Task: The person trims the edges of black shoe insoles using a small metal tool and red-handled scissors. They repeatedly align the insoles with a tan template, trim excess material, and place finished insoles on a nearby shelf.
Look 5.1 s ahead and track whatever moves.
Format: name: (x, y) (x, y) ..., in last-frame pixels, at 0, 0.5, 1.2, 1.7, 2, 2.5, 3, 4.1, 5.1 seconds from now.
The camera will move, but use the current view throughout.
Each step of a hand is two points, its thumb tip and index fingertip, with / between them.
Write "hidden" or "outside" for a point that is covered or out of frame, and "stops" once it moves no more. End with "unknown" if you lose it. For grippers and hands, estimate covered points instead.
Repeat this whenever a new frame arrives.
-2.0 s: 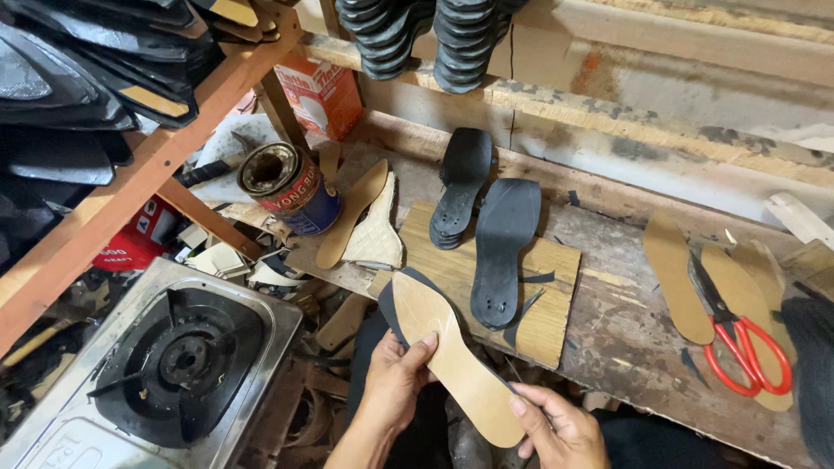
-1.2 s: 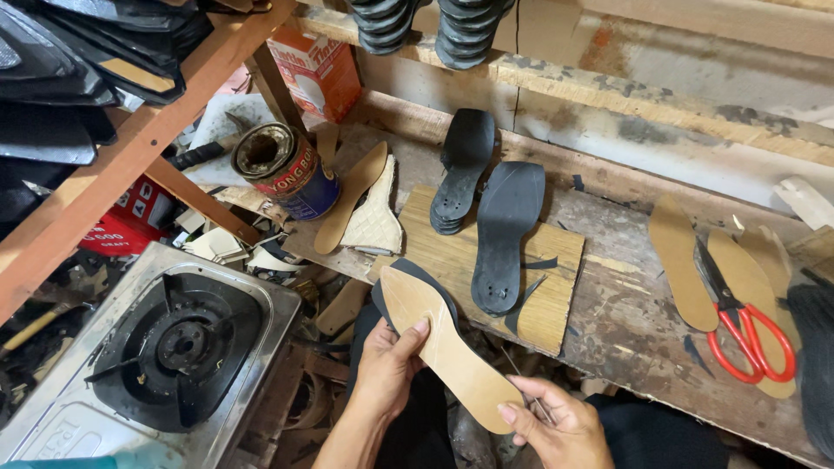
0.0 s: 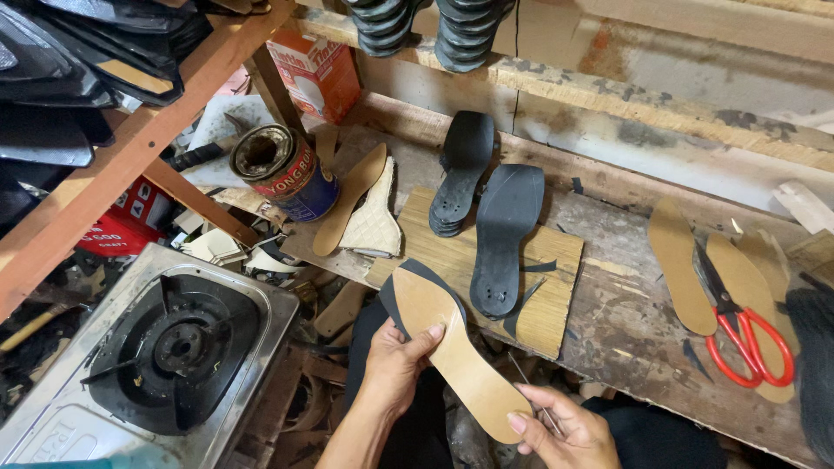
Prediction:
tan pointed insole template: (455, 353) (461, 350) (461, 348) (463, 348) (464, 348) (467, 350) (467, 350) (475, 378) (499, 400)
black insole: (448, 315) (454, 313) (454, 310) (457, 309) (458, 309) (460, 310) (460, 310) (448, 329) (485, 348)
thin metal tool: (536, 396) (539, 396) (539, 393) (541, 394) (541, 395) (541, 397) (541, 398) (583, 400) (551, 337)
left hand: (438, 327)/(436, 312) (445, 324)/(441, 307) (446, 321)/(441, 302) (447, 321)/(444, 303) (448, 320)/(446, 304) (450, 321)/(451, 305) (448, 318)/(453, 301) (470, 349)/(477, 337) (502, 377)/(510, 369)
right hand: (515, 420)/(516, 389) (520, 419)/(521, 389) (520, 415)/(517, 387) (521, 416)/(520, 387) (521, 418)/(522, 390) (520, 420)/(523, 391) (519, 420)/(522, 391) (567, 395)/(558, 368) (538, 338)/(536, 325)

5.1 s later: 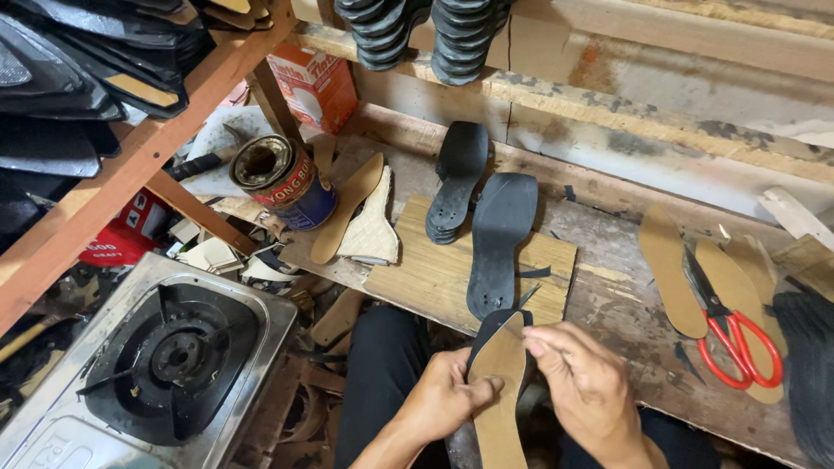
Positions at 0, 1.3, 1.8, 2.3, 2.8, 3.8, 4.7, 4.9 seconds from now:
tan pointed insole template: (496, 406) (479, 391) (493, 409) (498, 408) (479, 389) (597, 317) stops
black insole: (482, 354) (450, 348) (474, 353) (477, 357) (447, 344) (470, 358) (467, 360) (448, 354)
thin metal tool: (547, 343) (551, 401) (504, 380) (546, 338) (540, 394) (599, 367) (571, 381) (565, 384)
left hand: (500, 383)/(507, 375) (476, 363)/(485, 352) (490, 380)/(504, 366) (496, 386)/(506, 377) (471, 358)/(480, 347) (445, 323)/(465, 325) (448, 325)/(462, 328) (427, 320)/(439, 323)
right hand: (534, 344)/(533, 331) (535, 398)/(528, 391) (498, 384)/(496, 371) (554, 345)/(546, 329) (533, 398)/(526, 390) (584, 372)/(591, 344) (528, 416)/(525, 414) (561, 383)/(555, 367)

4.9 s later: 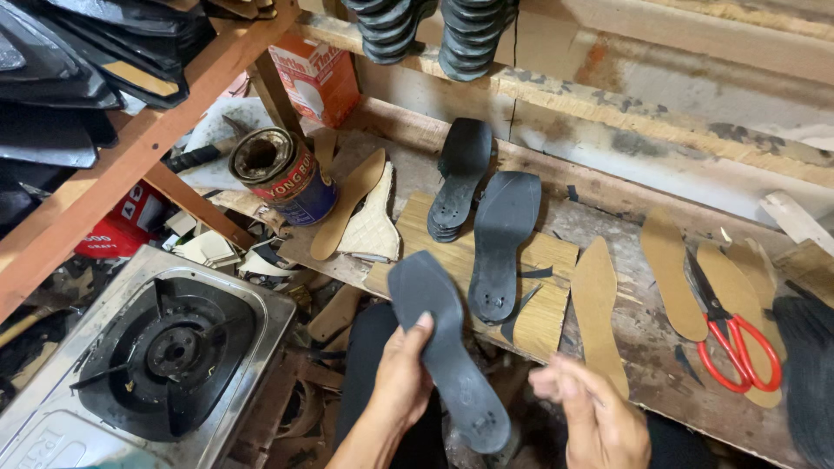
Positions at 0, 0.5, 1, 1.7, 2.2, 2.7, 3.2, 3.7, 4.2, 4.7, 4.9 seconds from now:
black insole: (446, 352) (422, 342) (430, 341) (437, 339) (440, 332) (470, 279) (494, 231) (506, 232) (453, 182) (448, 183) (466, 186)
black insole: (502, 244) (500, 243) (393, 322) hidden hidden hidden hidden hidden hidden hidden hidden
short stack of black insoles: (502, 249) (502, 249) (502, 249) (502, 249) (502, 249) (502, 249) (498, 239) (516, 241) (458, 188) (452, 190) (468, 194)
stack of black insoles: (459, 180) (459, 180) (459, 180) (459, 180) (459, 180) (459, 180) (459, 180) (459, 180) (459, 180) (464, 200) (472, 206)
thin metal tool: (563, 384) (517, 263) (485, 374) (498, 403) (478, 390) (488, 324) (500, 272) (538, 289) (527, 292) (524, 298) (524, 300)
left hand: (425, 318)/(438, 321) (413, 332)/(428, 321) (419, 326)/(453, 324) (426, 324)/(442, 328) (421, 317)/(448, 317) (445, 299)/(457, 273) (499, 250)/(461, 228) (487, 273)/(473, 237) (457, 187)/(438, 181) (462, 181)/(456, 196) (464, 205)/(432, 180)
right hand: (559, 383)/(553, 367) (478, 306)/(505, 263) (468, 417)/(472, 368) (491, 402)/(486, 392) (466, 412)/(474, 370) (479, 347)/(494, 297) (488, 288)/(511, 247) (528, 296)/(545, 265) (523, 301)/(538, 272) (525, 297)/(534, 270) (523, 297)/(536, 265)

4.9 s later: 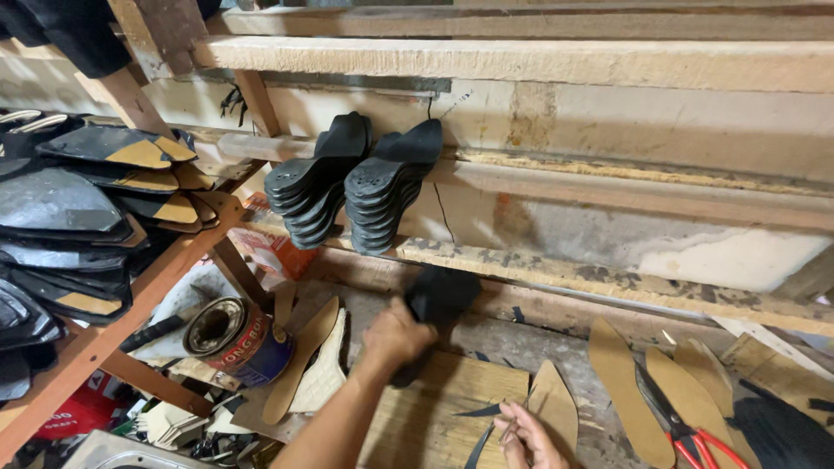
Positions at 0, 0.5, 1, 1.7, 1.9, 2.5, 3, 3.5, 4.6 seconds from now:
tan insole template: (627, 393) (627, 393) (627, 393) (627, 393) (627, 393) (627, 393) (627, 393) (627, 393) (602, 386)
black insole: (430, 313) (455, 368) (478, 200) (447, 169) (464, 160) (458, 168) (450, 172) stops
short stack of black insoles: (429, 323) (455, 377) (481, 211) (444, 193) (454, 191) (453, 192) (444, 196) stops
stack of black insoles: (420, 345) (452, 392) (491, 238) (440, 228) (443, 233) (436, 238) stops
thin metal tool: (508, 426) hidden hidden hidden hidden hidden (489, 424) (531, 420) (654, 387)
left hand: (431, 331)/(399, 309) (427, 401)/(407, 364) (482, 202)/(476, 217) (458, 164)/(426, 166) (478, 174)/(448, 163) (453, 204)/(444, 179) (487, 377)/(493, 332) (437, 406)/(430, 384) (425, 410)/(424, 392)
right hand: (507, 422)/(514, 384) (483, 401)/(488, 359) (491, 394)/(499, 362) (481, 390)/(481, 357) (476, 388)/(472, 356) (479, 392)/(473, 362) (489, 427)/(489, 396) (543, 413)/(534, 393) (594, 426)/(635, 386)

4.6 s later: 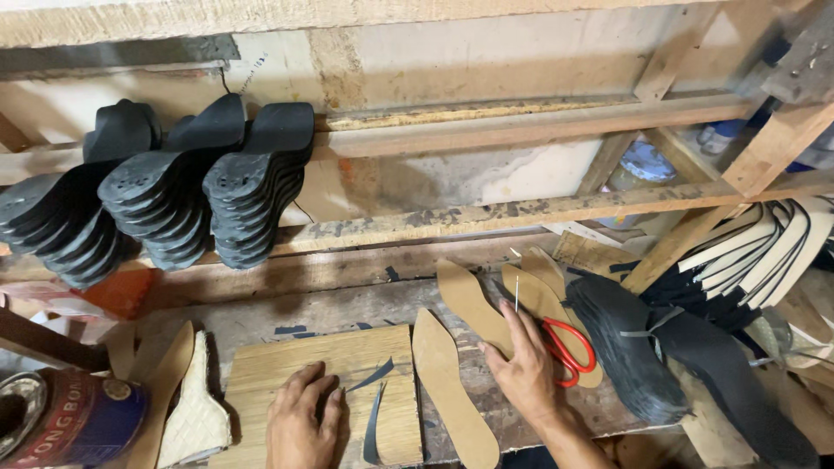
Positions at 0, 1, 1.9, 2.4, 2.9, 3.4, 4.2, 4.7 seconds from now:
tan pointed insole template: (450, 388) (450, 388) (450, 388) (450, 388) (461, 364) (468, 351) (465, 336) (465, 336)
tan insole template: (478, 311) (472, 314) (467, 308) (450, 359) (459, 370) (463, 354) (484, 346) (484, 346)
thin metal tool: (517, 297) (445, 392) (509, 304) (529, 363) (484, 373) (525, 358) hidden hidden
left hand: (336, 395)/(330, 379) (327, 394)/(322, 380) (338, 391)/(333, 378) (344, 389)/(339, 377) (351, 385)/(347, 373) (343, 390)/(339, 378) (331, 395)/(327, 381) (329, 395)/(326, 380)
right hand: (483, 346)/(504, 301) (442, 456)/(446, 405) (487, 345)/(497, 305) (498, 405)/(513, 359) (480, 453)/(482, 386) (525, 397)/(515, 368) (508, 383)/(514, 359) (539, 359)/(543, 327)

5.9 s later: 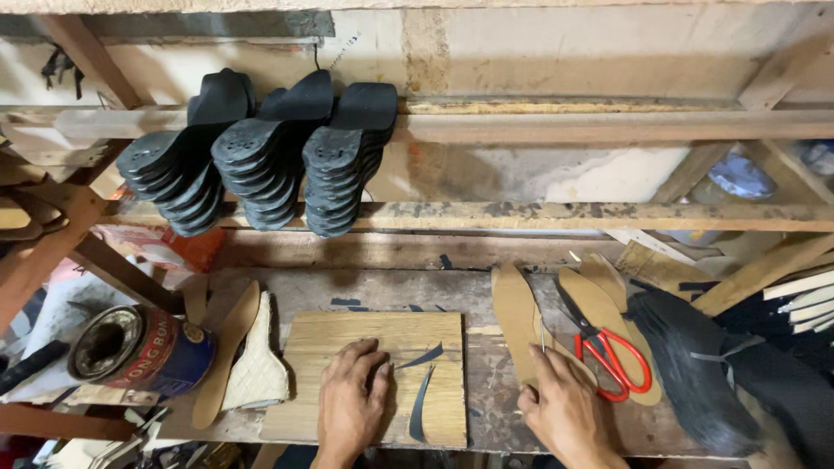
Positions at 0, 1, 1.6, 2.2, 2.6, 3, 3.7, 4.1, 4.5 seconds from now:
tan pointed insole template: (521, 328) (521, 328) (490, 336) (507, 332) (455, 373) stops
tan insole template: (553, 347) (553, 347) (553, 347) (553, 347) (553, 347) (528, 335) (542, 337) (534, 329) (534, 329)
black insole: (349, 126) (349, 126) (349, 126) (349, 126) (349, 126) (349, 126) (349, 126) (358, 130) (352, 86)
thin metal tool: (543, 339) (595, 343) (584, 374) (574, 403) (579, 370) (584, 339) (580, 339) (577, 339) (545, 340)
left hand: (385, 368)/(381, 356) (385, 369)/(381, 355) (378, 371)/(374, 359) (381, 369)/(377, 356) (381, 370)/(376, 357) (381, 370)/(376, 357) (369, 337)/(363, 319) (372, 145)/(351, 123) (341, 137)/(324, 102)
right hand: (529, 388)/(538, 346) (584, 381)/(581, 351) (509, 393)/(512, 361) (553, 396)/(554, 374) (539, 391)/(550, 362) (575, 364)/(573, 345) (577, 360)/(584, 340) (559, 368)/(564, 346) (537, 376)/(537, 356)

